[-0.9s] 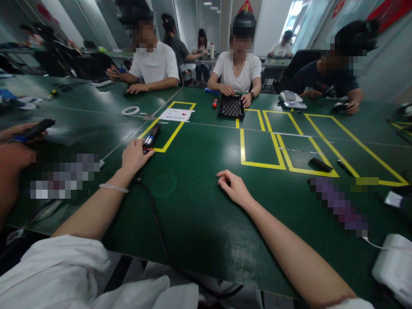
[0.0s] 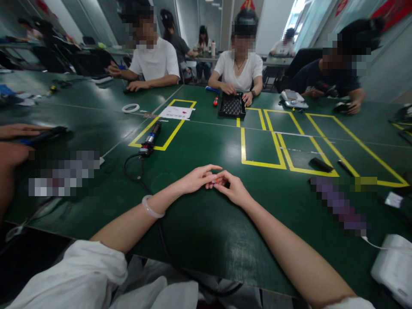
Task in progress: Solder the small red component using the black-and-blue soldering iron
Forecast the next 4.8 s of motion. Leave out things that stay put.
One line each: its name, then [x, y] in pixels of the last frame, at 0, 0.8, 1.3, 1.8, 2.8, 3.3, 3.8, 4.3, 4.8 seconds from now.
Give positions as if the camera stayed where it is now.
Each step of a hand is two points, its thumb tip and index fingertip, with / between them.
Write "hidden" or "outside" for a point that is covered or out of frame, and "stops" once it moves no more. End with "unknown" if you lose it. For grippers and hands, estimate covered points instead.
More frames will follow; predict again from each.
black-and-blue corded soldering iron: [151, 139] [151, 139] [151, 137] [154, 137] [216, 162] [216, 162] [199, 152] [157, 135] [150, 135]
small red component: [215, 182] [216, 178] [214, 179] [212, 180] [216, 180] [214, 179] [192, 168] [198, 173] [205, 177]
left hand: [218, 177]/[223, 170] [217, 181]/[217, 178] [156, 152]/[146, 140] [158, 155]/[152, 144] [210, 187]/[214, 168] [215, 183]/[214, 166] [196, 171]/[195, 154] [159, 150]/[153, 139] [169, 143]/[169, 143]

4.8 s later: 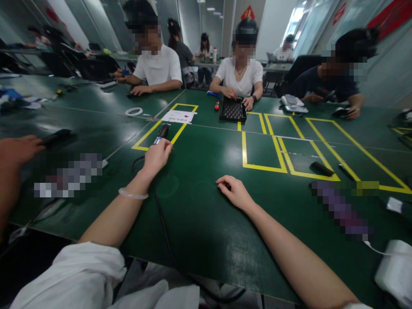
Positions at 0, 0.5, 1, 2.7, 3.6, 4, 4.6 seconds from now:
black-and-blue corded soldering iron: [162, 135] [162, 135] [162, 135] [161, 140] [213, 165] [215, 167] [204, 157]
small red component: [208, 180] [216, 186] [217, 181] [215, 182] [217, 181] [214, 184] [200, 174]
left hand: [173, 146]/[172, 146] [219, 184]/[224, 176] [218, 185]/[217, 182] [162, 158]/[159, 149] [210, 188]/[212, 170] [212, 190]/[215, 171] [203, 176]/[199, 159]

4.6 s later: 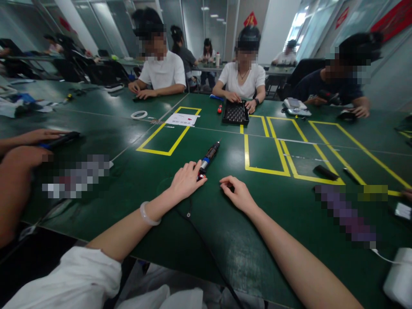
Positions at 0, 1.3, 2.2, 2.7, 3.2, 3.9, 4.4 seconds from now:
black-and-blue corded soldering iron: [207, 160] [161, 142] [161, 142] [161, 142] [167, 144] [215, 168] [219, 169]
small red component: [202, 176] [198, 169] [220, 183] [216, 186] stops
left hand: [206, 178]/[202, 162] [203, 161]/[206, 162] [219, 186]/[220, 184] [174, 157]/[167, 144] [172, 159]/[167, 152] [214, 190]/[216, 171] [217, 189]/[217, 171]

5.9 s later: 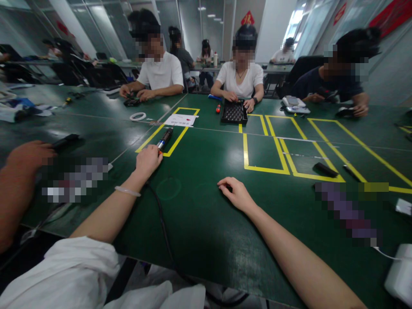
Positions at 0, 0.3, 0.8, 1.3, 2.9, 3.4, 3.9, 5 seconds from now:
black-and-blue corded soldering iron: [164, 141] [164, 141] [164, 141] [164, 141] [165, 144] [169, 144] [207, 162] [221, 169]
left hand: [162, 154]/[158, 152] [196, 162]/[198, 162] [219, 186]/[223, 177] [220, 187]/[222, 183] [161, 160]/[156, 150] [169, 160]/[163, 150] [208, 183]/[201, 167] [217, 190]/[214, 172]

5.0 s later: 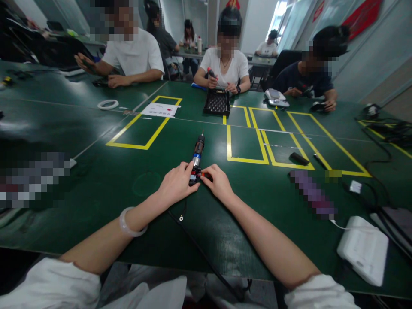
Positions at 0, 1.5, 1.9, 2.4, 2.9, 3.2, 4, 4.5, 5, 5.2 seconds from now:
black-and-blue corded soldering iron: [196, 160] [168, 146] [137, 133] [127, 134] [127, 134] [127, 134] [127, 134] [138, 136] [179, 154] [191, 159]
left hand: [198, 183]/[195, 164] [171, 165]/[165, 150] [139, 150]/[133, 140] [155, 141]/[155, 144] [200, 177]/[207, 166] [196, 172]/[205, 169] [170, 155]/[168, 145] [141, 156]/[137, 145] [184, 176]/[180, 163] [195, 183]/[193, 167]
right hand: [202, 177]/[200, 175] [201, 181]/[196, 179] [200, 181]/[196, 181] [200, 181]/[196, 181] [196, 184]/[196, 178] [199, 178]/[200, 176] stops

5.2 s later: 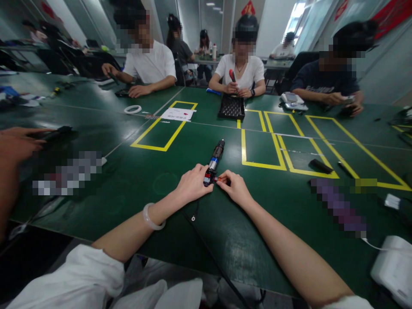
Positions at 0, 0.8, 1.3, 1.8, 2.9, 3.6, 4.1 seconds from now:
black-and-blue corded soldering iron: [214, 162] [217, 163] [212, 159] [168, 140] [161, 138] stops
small red component: [216, 179] [214, 179] [204, 175] hidden [217, 181] [219, 179] [217, 178]
left hand: [212, 185]/[210, 169] [213, 185]/[212, 168] [208, 177]/[205, 160] [168, 152]/[161, 142] [218, 180]/[223, 171] [219, 181]/[220, 178] [192, 156]/[190, 149]

